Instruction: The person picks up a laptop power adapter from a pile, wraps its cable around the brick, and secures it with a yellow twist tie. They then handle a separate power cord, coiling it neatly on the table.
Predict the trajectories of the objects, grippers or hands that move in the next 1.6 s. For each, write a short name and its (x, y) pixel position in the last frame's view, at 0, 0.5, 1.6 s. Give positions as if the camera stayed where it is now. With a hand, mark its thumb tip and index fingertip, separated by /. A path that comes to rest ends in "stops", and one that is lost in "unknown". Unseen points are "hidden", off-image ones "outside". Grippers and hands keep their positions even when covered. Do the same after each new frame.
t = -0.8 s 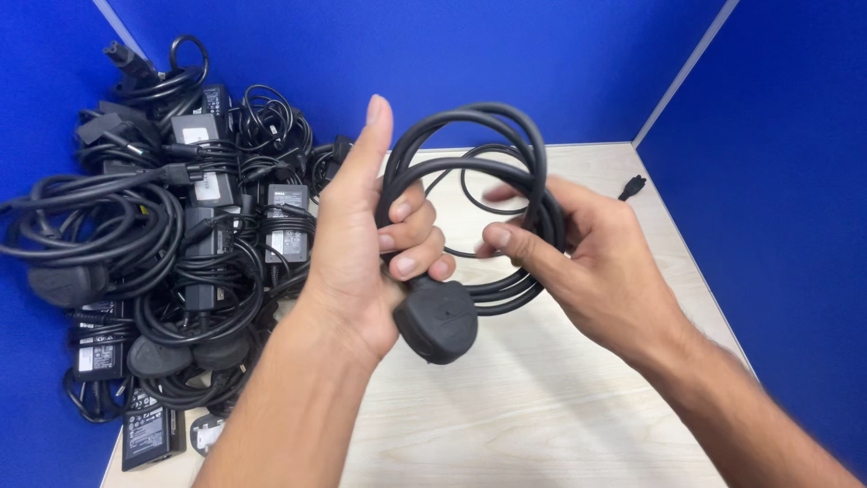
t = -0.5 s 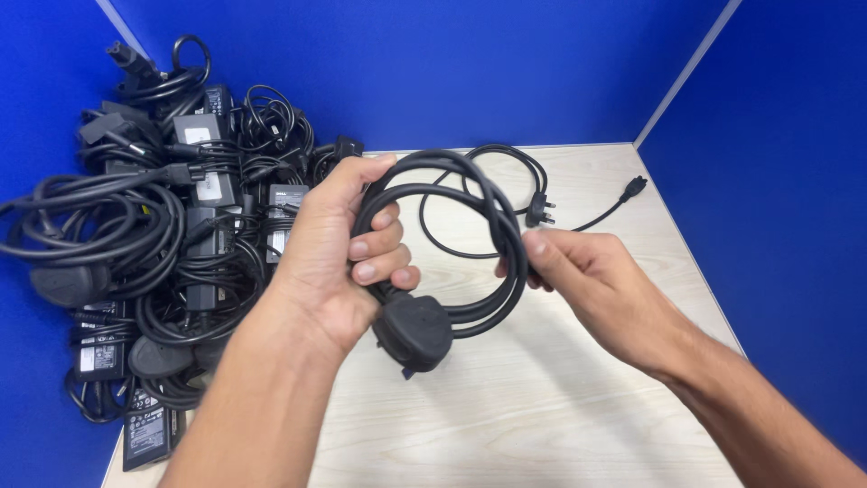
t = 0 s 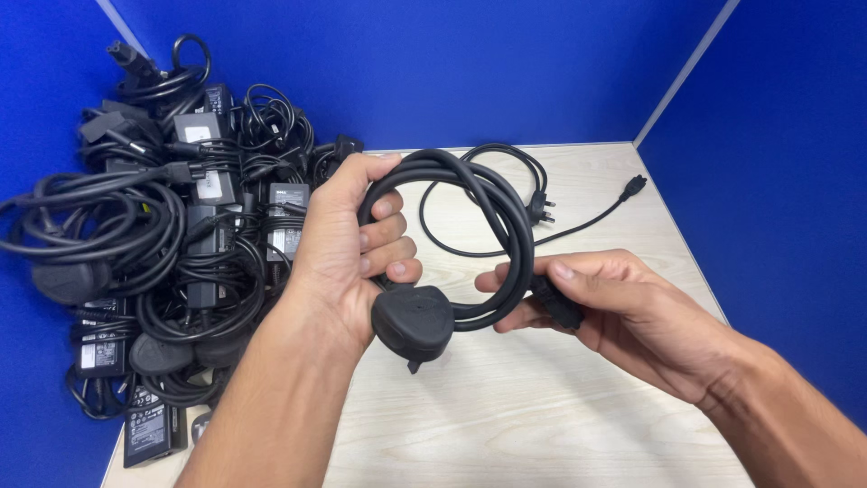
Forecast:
thick black coiled power cord: (446, 244) (458, 249) (487, 260)
left hand: (385, 156)/(365, 206) (409, 157)/(392, 209) (468, 263)/(450, 254)
right hand: (539, 244)/(488, 285) (528, 258)/(527, 307) (539, 254)/(506, 275)

